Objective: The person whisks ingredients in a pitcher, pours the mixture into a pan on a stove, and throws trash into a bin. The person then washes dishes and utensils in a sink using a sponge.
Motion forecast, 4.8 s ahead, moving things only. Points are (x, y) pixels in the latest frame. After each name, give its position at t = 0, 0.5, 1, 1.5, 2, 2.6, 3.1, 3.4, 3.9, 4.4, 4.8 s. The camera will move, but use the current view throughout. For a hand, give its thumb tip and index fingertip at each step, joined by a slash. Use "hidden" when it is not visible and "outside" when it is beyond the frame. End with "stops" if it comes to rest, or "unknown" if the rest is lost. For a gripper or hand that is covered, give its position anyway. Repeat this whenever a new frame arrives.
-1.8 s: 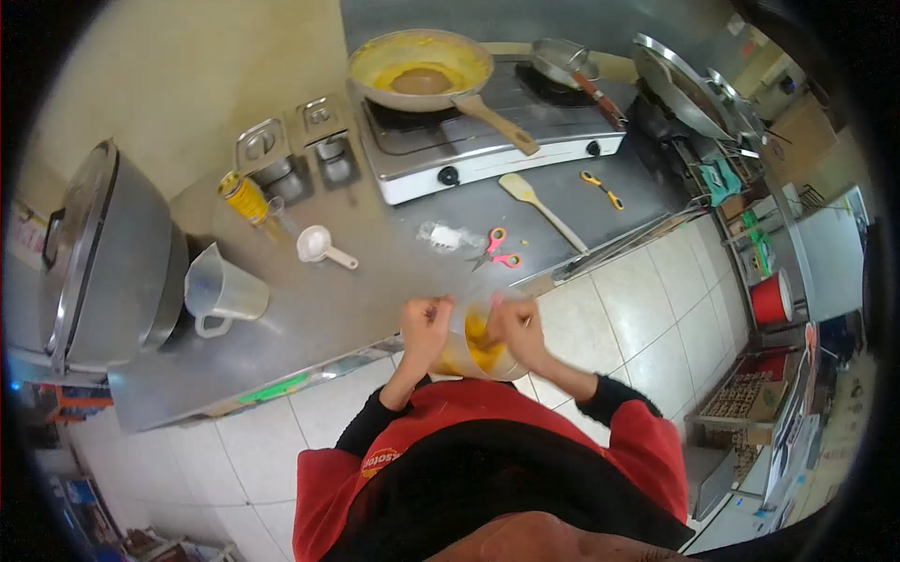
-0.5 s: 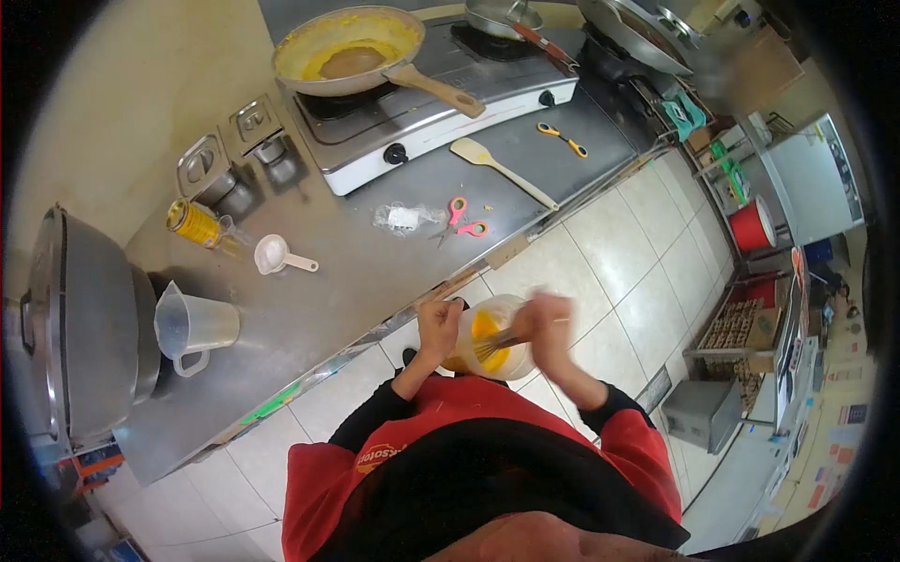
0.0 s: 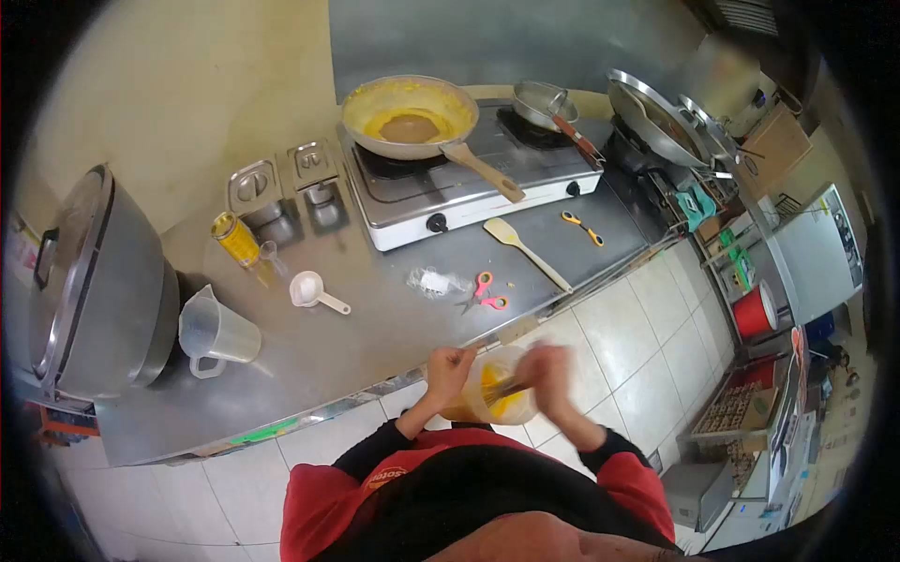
translucent plastic pitcher: (495, 386) (456, 300) (422, 230) (387, 108) (354, 89) (351, 87) (366, 40) (391, 23) (410, 17) (421, 21) (432, 24)
metal whisk: (503, 389) (475, 278) (446, 180) (446, 30) (450, 39) (458, 59) (491, 48) (482, 70) (490, 52) (498, 61) (499, 62)
left hand: (472, 352)/(463, 365) (412, 250)/(407, 278) (362, 187)/(356, 222) (359, 47)/(345, 81) (373, 40)/(347, 49) (389, 54)/(364, 54) (424, 60)/(412, 58) (426, 63)/(415, 60) (431, 47)/(422, 44) (432, 56)/(427, 53) (443, 61)/(436, 57)
right hand: (543, 341)/(542, 370) (472, 210)/(491, 257) (445, 102)/(461, 149) outside outside/(493, 3) (477, 11)/(477, 23) (518, 9)/(516, 25) (551, 69)/(543, 76) (550, 61)/(535, 71) (554, 80)/(542, 90) (542, 77)/(529, 93)

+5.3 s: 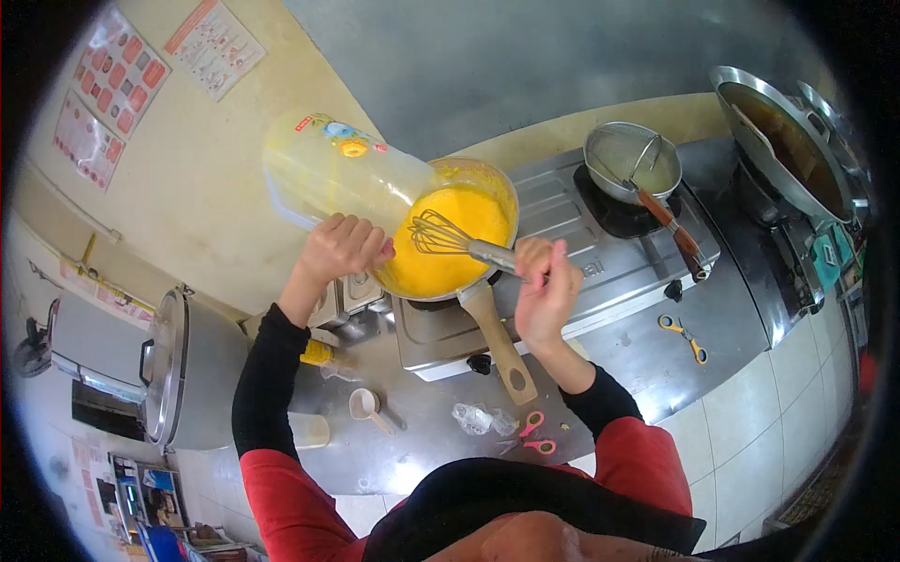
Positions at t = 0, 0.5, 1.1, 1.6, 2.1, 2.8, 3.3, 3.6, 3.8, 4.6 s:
translucent plastic pitcher: (345, 178) (364, 176) (317, 188) (302, 221) (254, 345) (322, 536) outside outside outside hidden
metal whisk: (468, 246) (454, 226) (460, 226) (316, 182) (239, 295) (330, 527) outside outside outside hidden
crumpled clear plastic wrapper: (482, 420) (482, 420) (482, 420) (482, 420) (482, 420) (482, 420) (470, 417) (570, 541) outside hidden
left hand: (385, 235)/(361, 248) (405, 244)/(380, 254) (367, 235)/(346, 247) (283, 195)/(277, 215) (200, 349)/(216, 368) (288, 548)/(297, 554) outside outside outside unknown
right hand: (565, 246)/(546, 285) (557, 231)/(529, 267) (571, 219)/(545, 257) (326, 116)/(317, 134) (467, 376)/(489, 317) (473, 367)/(482, 324) (477, 428)/(476, 417) (580, 558)/(585, 553) outside unknown

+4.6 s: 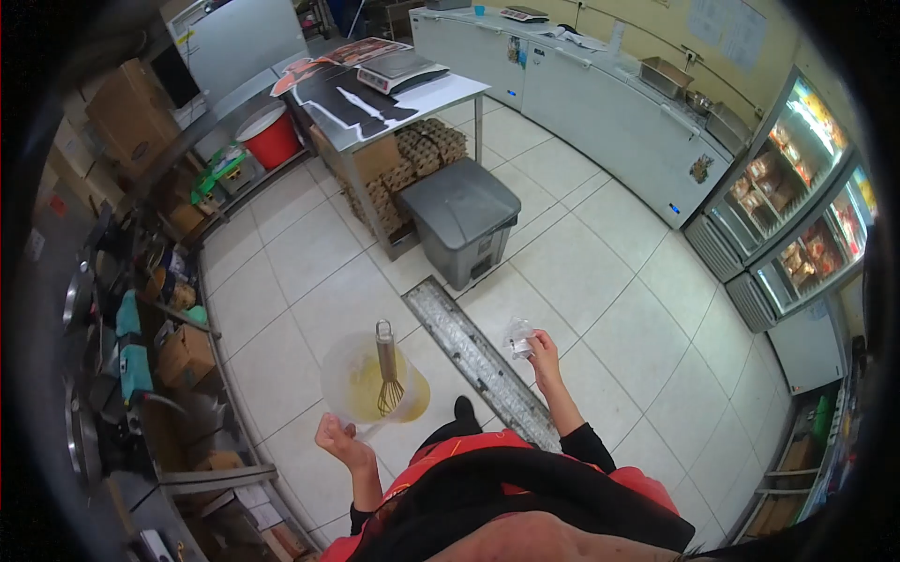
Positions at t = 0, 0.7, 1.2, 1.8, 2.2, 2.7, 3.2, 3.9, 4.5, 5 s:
translucent plastic pitcher: (373, 379) (447, 143) (458, 129) (494, 88) (519, 60) (492, 25) (450, 20) (409, 8) (375, 3) (360, 7)
metal whisk: (387, 368) (436, 129) (435, 115) (483, 78) (522, 59) (493, 24) (447, 18) (406, 7) (374, 3) (358, 7)
crumpled clear plastic wrapper: (520, 340) (553, 190) (523, 206) hidden hidden hidden hidden hidden hidden hidden
left hand: (326, 417)/(329, 416) (427, 151)/(437, 162) (449, 137)/(454, 141) (483, 88)/(490, 93) (508, 62)/(512, 65) (485, 25)/(489, 27) (446, 20)/(450, 20) (403, 7)/(405, 8) (370, 3)/(372, 4) (355, 6)/(356, 7)
right hand: (529, 338)/(528, 333) (558, 179)/(556, 182) (525, 195)/(526, 195) (530, 168)/(529, 173) (580, 121)/(579, 125) (582, 105)/(584, 109) (476, 31)/(474, 32) (435, 23)/(435, 25) (400, 15)/(399, 17) (384, 6)/(383, 7)

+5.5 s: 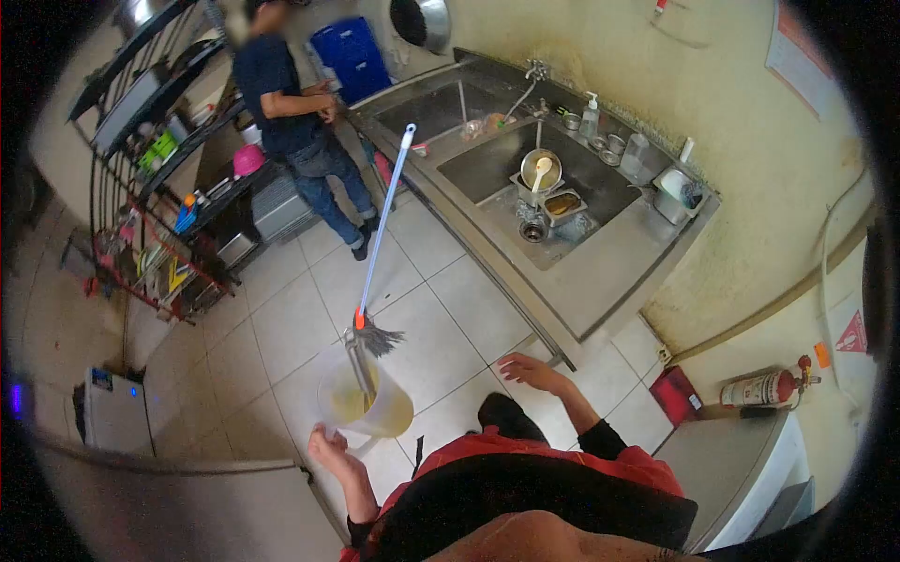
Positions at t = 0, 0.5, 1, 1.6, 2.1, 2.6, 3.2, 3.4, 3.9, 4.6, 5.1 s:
translucent plastic pitcher: (361, 393) (400, 171) (433, 68) (419, 72) (414, 76) (416, 89) (404, 91) (404, 95) (393, 102) stops
metal whisk: (361, 371) (410, 157) (445, 68) (430, 72) (425, 75) (426, 87) (416, 89) (414, 93) (401, 98) (397, 91) (394, 96)
metal bowl of bagged chicken: (485, 128) (485, 128) (485, 128) (485, 128) (485, 128) (485, 128) (486, 130) (488, 136) (482, 140) (471, 139) (466, 131)
left hand: (317, 425)/(326, 439) (355, 176)/(357, 187) (403, 68)/(406, 71) (394, 68)/(396, 72) (389, 73)/(392, 76) (385, 81)/(388, 83) (373, 82)/(375, 86) (375, 86)/(377, 90) (366, 93)/(369, 99) (363, 86)/(364, 95) (360, 93)/(360, 100)
right hand: (512, 371)/(501, 365) (491, 197)/(486, 199) (526, 111)/(526, 113) (460, 112)/(458, 114) (456, 114)/(454, 118) (454, 112)/(451, 113) (474, 136)/(474, 136) (475, 143)/(475, 143) (461, 147)/(459, 147) (440, 162)/(442, 164) (475, 129)/(466, 132)

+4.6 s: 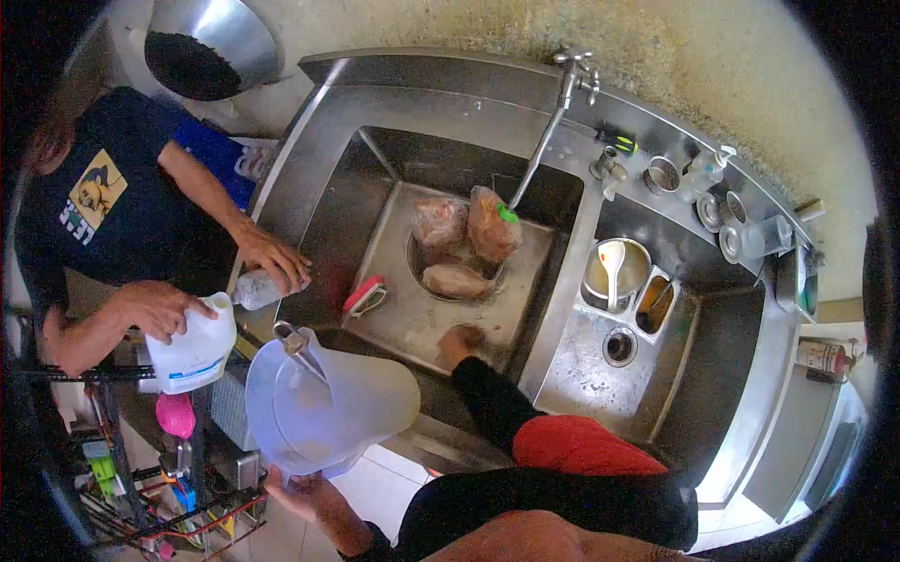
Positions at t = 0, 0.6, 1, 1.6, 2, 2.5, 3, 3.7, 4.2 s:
translucent plastic pitcher: (328, 406) (326, 413) (344, 408) (503, 279) (515, 280) (523, 249) (529, 225) (519, 227) (512, 233)
metal whisk: (305, 357) (309, 372) (339, 370) (526, 254) (540, 254) (544, 220) (534, 219) (523, 227) (508, 227)
metal bowl of bagged chicken: (461, 249) (448, 244) (406, 217) stops
left hand: (264, 473)/(272, 454) (274, 479)/(278, 461) (285, 466)/(292, 445) (478, 269)/(475, 280) (509, 252)/(504, 263) (510, 228)/(505, 243) (503, 229)/(504, 238) (499, 234)/(498, 238) (494, 238)/(495, 243)
right hand: (444, 335)/(451, 336) (477, 250)/(452, 252) (425, 253)/(428, 257) (559, 51)/(574, 45) (556, 54)/(576, 47) (564, 63)/(555, 50) (560, 155)/(570, 158) (520, 238)/(524, 234) (514, 236)/(516, 232)

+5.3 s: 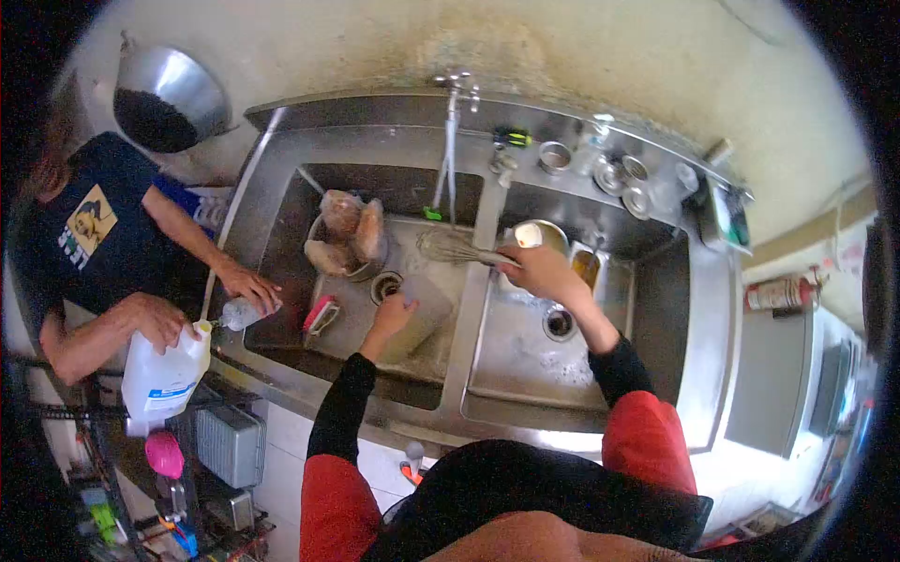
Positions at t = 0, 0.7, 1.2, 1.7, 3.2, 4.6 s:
translucent plastic pitcher: (415, 318) (545, 361) (538, 339) (527, 326) (621, 342) (650, 325)
metal whisk: (467, 251) (620, 353) (593, 366) (568, 395) (588, 395) (588, 395)
green sponge: (735, 229) (735, 229) (735, 229) (735, 229) (735, 223) (623, 312)
left hand: (416, 299)/(402, 303) (566, 329)/(531, 322) (567, 297)/(549, 297) (562, 271)/(553, 270) (614, 370)/(603, 368) (646, 391)/(641, 372)
right hand: (504, 270)/(510, 256) (618, 361)/(612, 357) (598, 373)/(595, 367) (575, 387)/(576, 385) (740, 220)/(741, 208) (611, 303)/(597, 294)

